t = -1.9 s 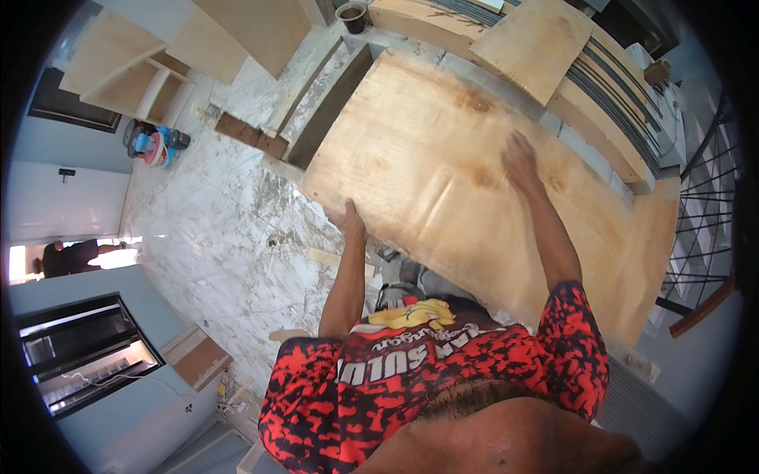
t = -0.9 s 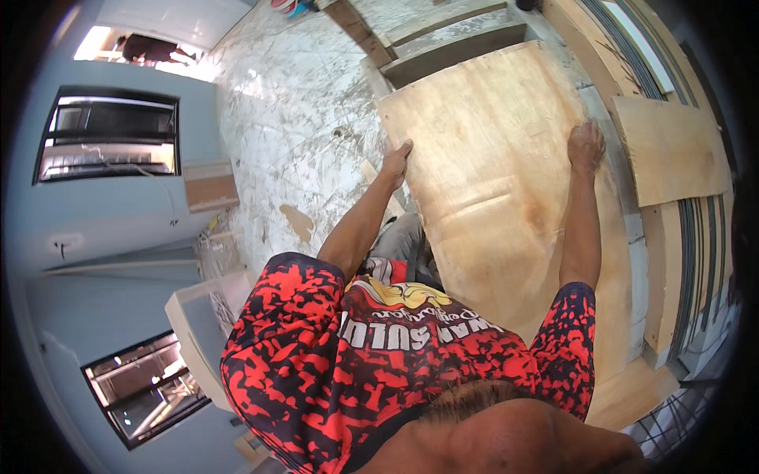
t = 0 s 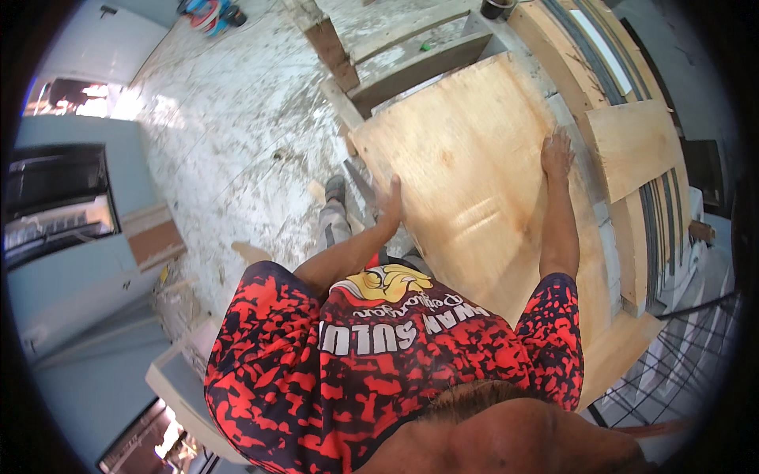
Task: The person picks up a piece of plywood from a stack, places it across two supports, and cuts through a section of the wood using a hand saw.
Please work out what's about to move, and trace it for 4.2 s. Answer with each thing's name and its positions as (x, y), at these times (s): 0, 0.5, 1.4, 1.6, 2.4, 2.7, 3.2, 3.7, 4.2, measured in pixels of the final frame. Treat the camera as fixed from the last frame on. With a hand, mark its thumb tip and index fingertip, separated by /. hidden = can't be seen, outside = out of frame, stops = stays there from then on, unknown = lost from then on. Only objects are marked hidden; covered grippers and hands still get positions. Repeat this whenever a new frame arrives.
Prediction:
large plywood sheet: (486, 201) (561, 221) stops
left hand: (400, 180)/(378, 178) (440, 229)/(437, 218) (347, 165)/(348, 168) (349, 144)/(350, 144) (335, 54)/(345, 62) (327, 50)/(332, 60) (340, 68)/(347, 77) (447, 46)/(444, 52) (559, 113)/(571, 116)
right hand: (549, 139)/(561, 130) (530, 168)/(548, 167) (539, 202)/(553, 202) (539, 200)/(550, 201) (315, 188)/(320, 190) (288, 136)/(289, 137) (337, 159)/(340, 162) (315, 154)/(313, 159) (322, 91)/(316, 103)

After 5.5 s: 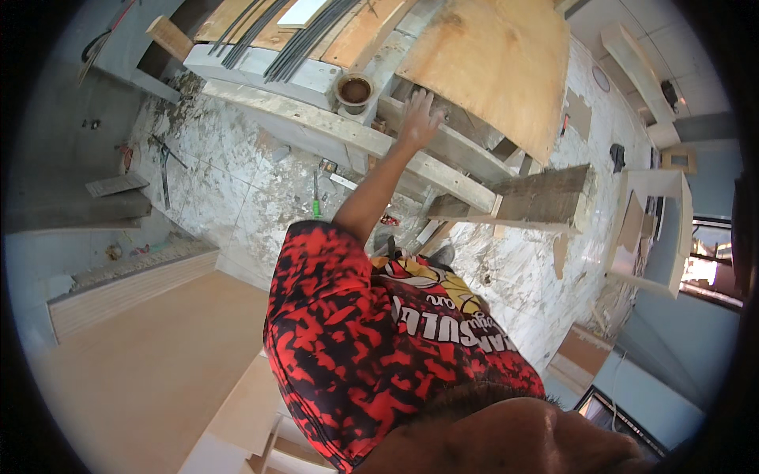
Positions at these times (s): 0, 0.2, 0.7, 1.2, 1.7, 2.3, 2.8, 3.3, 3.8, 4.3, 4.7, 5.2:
dark plastic cup: (355, 92) (355, 92) (355, 92) (355, 92) (355, 92) (349, 94) (366, 31) (342, 25) stops
left hand: (440, 113)/(429, 94) (408, 201)/(405, 200) (363, 223)/(363, 219) (412, 208)/(410, 208) (341, 119)/(356, 71) (335, 112)/(364, 74) (356, 41)/(370, 0) (335, 29)/(344, 5) (352, 20)/outside (415, 251)/(411, 248) (523, 237)/(514, 227) (550, 217)/(543, 211)
right hand: (471, 301)/(472, 296) (472, 290)/(471, 291) (473, 275)/(472, 276) (473, 317)/(473, 317) (523, 287)/(522, 283) (468, 314)/(466, 312) (477, 295)/(476, 293) (472, 307)/(468, 307) (475, 311)/(471, 311) (505, 296)/(502, 294) (537, 310)/(534, 307) (561, 289)/(556, 287)

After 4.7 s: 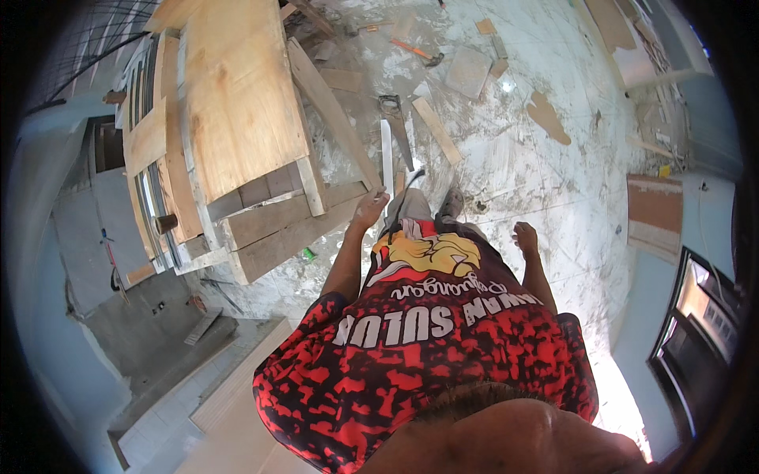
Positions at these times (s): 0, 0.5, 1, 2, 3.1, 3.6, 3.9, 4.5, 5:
small plywood piece with ragged end: (145, 142) (145, 142) (145, 142) (145, 142) (136, 117) (262, 3) (367, 26) (398, 118) (208, 173)
left hand: (388, 197)/(383, 191) (408, 149)/(406, 145) (336, 43)/(332, 46) (181, 125)/(192, 126) (190, 110)/(186, 119) (325, 90)/(312, 84) (367, 134)/(361, 127) (335, 192)/(335, 175) (171, 321)/(164, 286)
right hand: (516, 227)/(514, 224) (527, 185)/(525, 185) (495, 119)/(498, 120) outside outside outside outside (540, 18)/(529, 15) outside

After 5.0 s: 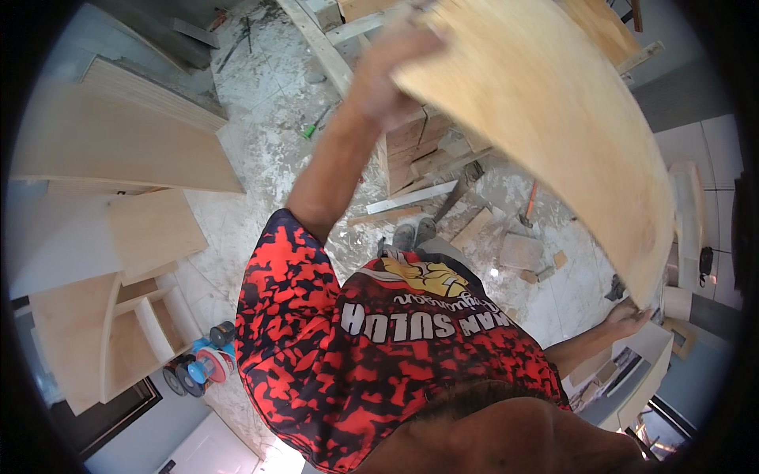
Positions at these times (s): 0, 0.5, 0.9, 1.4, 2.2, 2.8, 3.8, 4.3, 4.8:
small plywood piece with ragged end: (563, 118) (551, 47) (517, 39) (369, 20) (370, 47) (388, 49) (428, 34) (420, 52) (490, 8)
left hand: (437, 26)/(454, 20) (307, 5)/(333, 5) (336, 47)/(354, 42) (355, 62)/(369, 59) (356, 66)/(369, 65) (339, 112)/(350, 117) (342, 51)/(359, 49) (351, 58)/(365, 53) (447, 19)/(456, 19)
right hand: (649, 310)/(651, 293) (682, 185)/(684, 169) (654, 157)/(675, 124) (487, 112)/(531, 83) (506, 175)/(551, 161) (483, 127)/(542, 116) (412, 58)/(400, 20) (467, 124)/(477, 94) (619, 178)/(624, 167)

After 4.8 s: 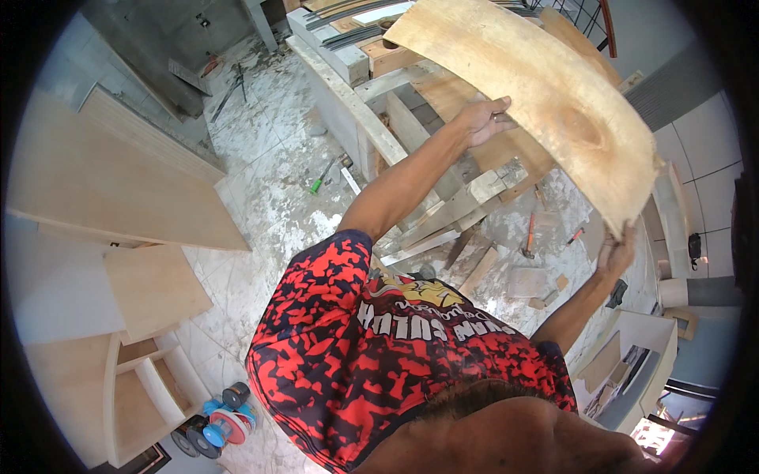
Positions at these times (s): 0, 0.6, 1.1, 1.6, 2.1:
small plywood piece with ragged end: (546, 95) (493, 141) (487, 143) (488, 156) (477, 163)
left hand: (508, 100)/(509, 96) (460, 143)/(461, 139) (454, 139)/(450, 132) (451, 143)/(452, 142) (435, 150)/(433, 150)
right hand: (630, 222)/(630, 211) (536, 241)/(543, 234) (526, 239)/(532, 232) (523, 240)/(527, 235) (516, 244)/(519, 238)

